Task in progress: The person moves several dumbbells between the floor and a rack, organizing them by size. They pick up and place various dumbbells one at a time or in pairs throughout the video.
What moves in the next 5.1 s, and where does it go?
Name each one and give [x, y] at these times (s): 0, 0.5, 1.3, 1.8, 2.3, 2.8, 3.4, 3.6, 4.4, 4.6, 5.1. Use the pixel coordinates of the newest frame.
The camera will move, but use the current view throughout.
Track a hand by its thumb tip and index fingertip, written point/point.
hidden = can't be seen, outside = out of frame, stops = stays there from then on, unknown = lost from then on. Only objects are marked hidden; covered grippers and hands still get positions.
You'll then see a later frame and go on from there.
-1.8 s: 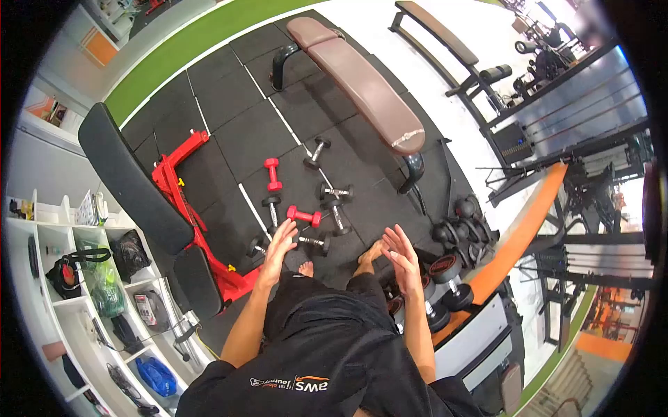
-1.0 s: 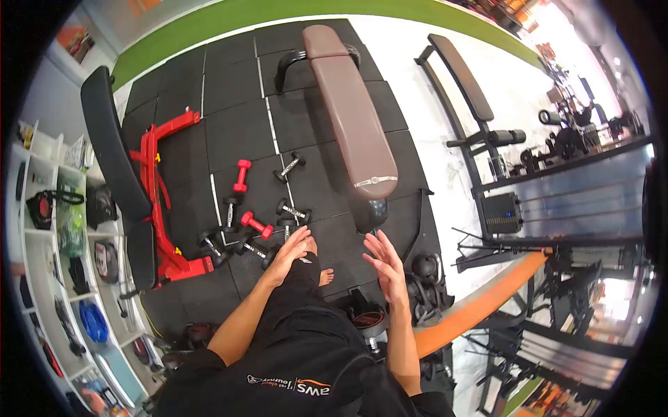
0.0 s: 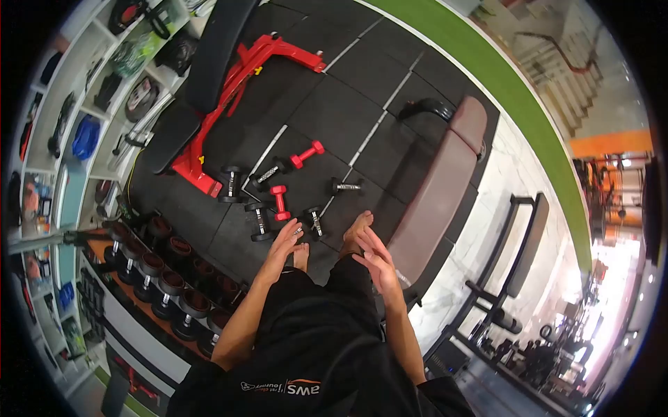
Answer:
black 2.5 kg dumbbell: [315, 223] [315, 223] [315, 223] [315, 223] [317, 222] [321, 224] [324, 216] [326, 210] [344, 198] [343, 231] [325, 374]
black 2.5 kg dumbbell: [348, 187] [348, 187] [348, 187] [348, 187] [345, 189] [345, 189] [349, 188] [351, 178] [362, 118] [363, 136] [285, 325]
left hand: [293, 236]/[296, 220] [302, 222]/[299, 212] [304, 240]/[295, 234] [318, 216]/[310, 216] [320, 217]/[312, 219] [323, 217]/[320, 223] [325, 204]/[326, 212] [331, 195]/[330, 202] [348, 171]/[356, 180] [343, 213]/[353, 210] [319, 380]/[321, 374]
right hand: [368, 255]/[366, 229] [381, 170]/[367, 165] [339, 181]/[335, 179] [347, 191]/[342, 180] [343, 193]/[344, 188] [341, 192]/[345, 191] [342, 192]/[348, 191] [345, 184]/[352, 182] [365, 143]/[368, 139] [363, 170]/[376, 155] [287, 337]/[300, 330]

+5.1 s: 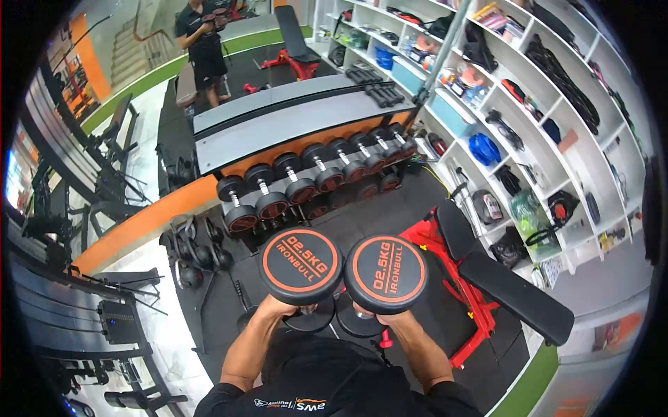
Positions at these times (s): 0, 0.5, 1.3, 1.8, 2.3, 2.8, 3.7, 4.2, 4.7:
black 2.5 kg dumbbell: [304, 284] [236, 223] [278, 135] [310, 105] [322, 88] [380, 85] [402, 85] [388, 68] [397, 76]
black 2.5 kg dumbbell: [378, 289] [307, 221] [331, 141] [354, 123] [361, 113] [412, 116] [432, 104] [416, 87] [417, 75]
left hand: [313, 280]/[315, 284] [243, 219]/[245, 215] [288, 126]/[291, 134] [317, 95]/[319, 104] [328, 81]/[331, 88] [383, 81]/[384, 78] [407, 83]/[405, 80] [393, 66]/[393, 64] [400, 71]/[401, 73]
right hand: [367, 284]/[362, 294] [292, 224]/[291, 233] [320, 140]/[316, 146] [342, 123]/[341, 123] [352, 111]/[351, 115] [408, 114]/[408, 117] [428, 104]/[428, 105] [413, 88]/[413, 89] [414, 77]/[414, 78]

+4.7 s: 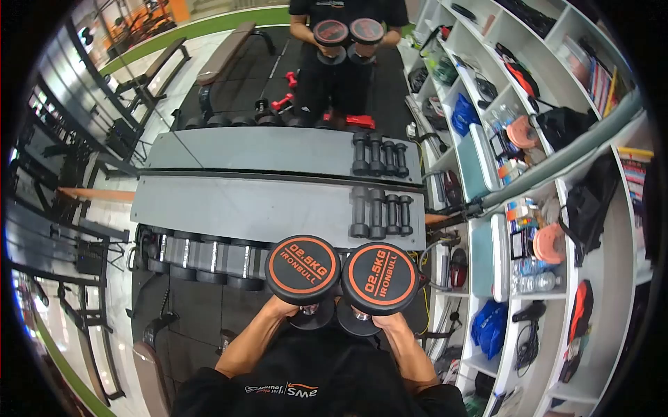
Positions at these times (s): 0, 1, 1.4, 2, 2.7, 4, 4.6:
black 2.5 kg dumbbell: [305, 285] [271, 241] [265, 245] [266, 239] [283, 214] [304, 203] [304, 204]
black 2.5 kg dumbbell: [374, 291] [330, 215] [334, 209] [337, 204] stops
left hand: [318, 280]/[319, 283] [279, 236]/[277, 242] [271, 243]/[271, 248] [273, 240]/[271, 243] [292, 212]/[287, 218] [315, 197]/[307, 199] [315, 198]/[308, 199]
right hand: [359, 295]/[359, 294] [313, 214]/[321, 220] [321, 199]/[329, 206] [326, 200]/[333, 203] stops

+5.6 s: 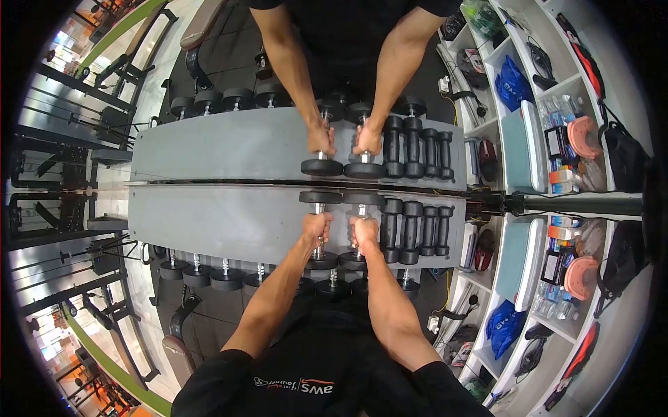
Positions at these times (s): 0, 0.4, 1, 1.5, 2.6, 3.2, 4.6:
left hand: [331, 216]/[326, 221] [328, 214]/[316, 216] [327, 214]/[316, 216] [326, 213]/[316, 216] [334, 226]/[311, 217] [338, 304]/[324, 283] [259, 389]/[248, 378]
right hand: [351, 220]/[354, 227] [351, 221]/[355, 227] [351, 220]/[354, 226] [349, 220]/[352, 224] [336, 263]/[355, 241] [336, 270]/[353, 242] [278, 414]/[250, 395]

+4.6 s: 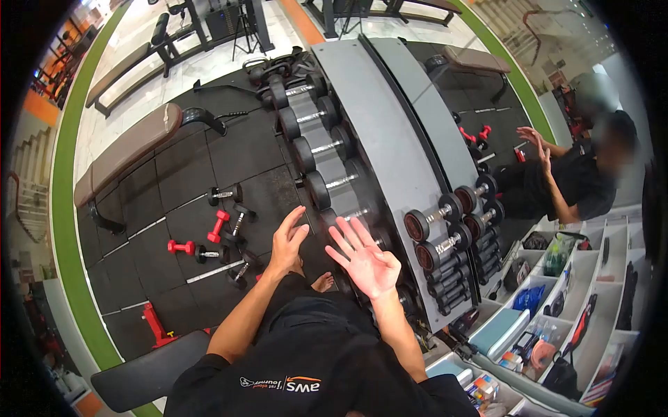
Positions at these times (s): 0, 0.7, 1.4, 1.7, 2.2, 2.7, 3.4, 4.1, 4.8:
left hand: [306, 227]/[304, 209] [190, 195]/[197, 179] [156, 233]/[159, 227] [159, 269]/[161, 264] [155, 275]/[157, 269] [147, 278]/[151, 271] [147, 163]/[151, 163] [133, 134]/[138, 135] [95, 186]/[96, 189]
right hand: [382, 256]/[353, 217] [242, 175]/[216, 161] [214, 128]/[209, 131] [219, 133]/[215, 133] [181, 155]/[181, 154] [161, 173]/[163, 170] [181, 80]/[180, 81] [160, 81]/[157, 84] [104, 134]/[99, 139]

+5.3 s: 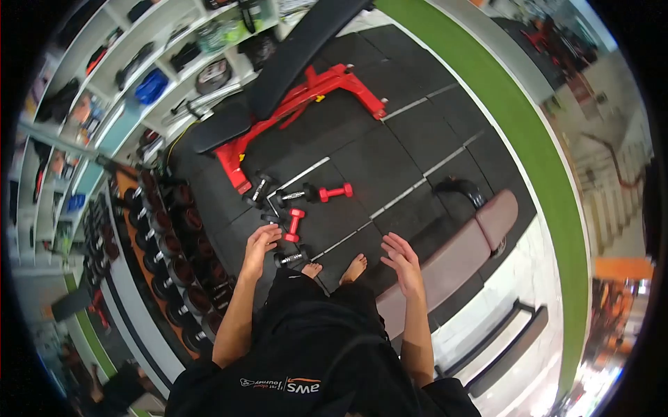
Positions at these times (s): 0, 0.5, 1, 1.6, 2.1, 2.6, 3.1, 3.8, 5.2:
left hand: [269, 231]/[277, 226] [258, 265]/[263, 258] [249, 237]/[249, 232] [225, 250]/[225, 250] [246, 241]/[243, 243] [267, 237]/[259, 237] [298, 217]/[279, 219] [302, 221]/[287, 220] [299, 222]/[297, 226]
right hand: [391, 252]/[391, 234] [364, 235]/[361, 214] [315, 211]/[313, 181] [284, 184]/[278, 162] [315, 174]/[311, 158] [344, 168]/[340, 149] [340, 167]/[338, 152] [327, 197]/[325, 188] [332, 198]/[333, 193]

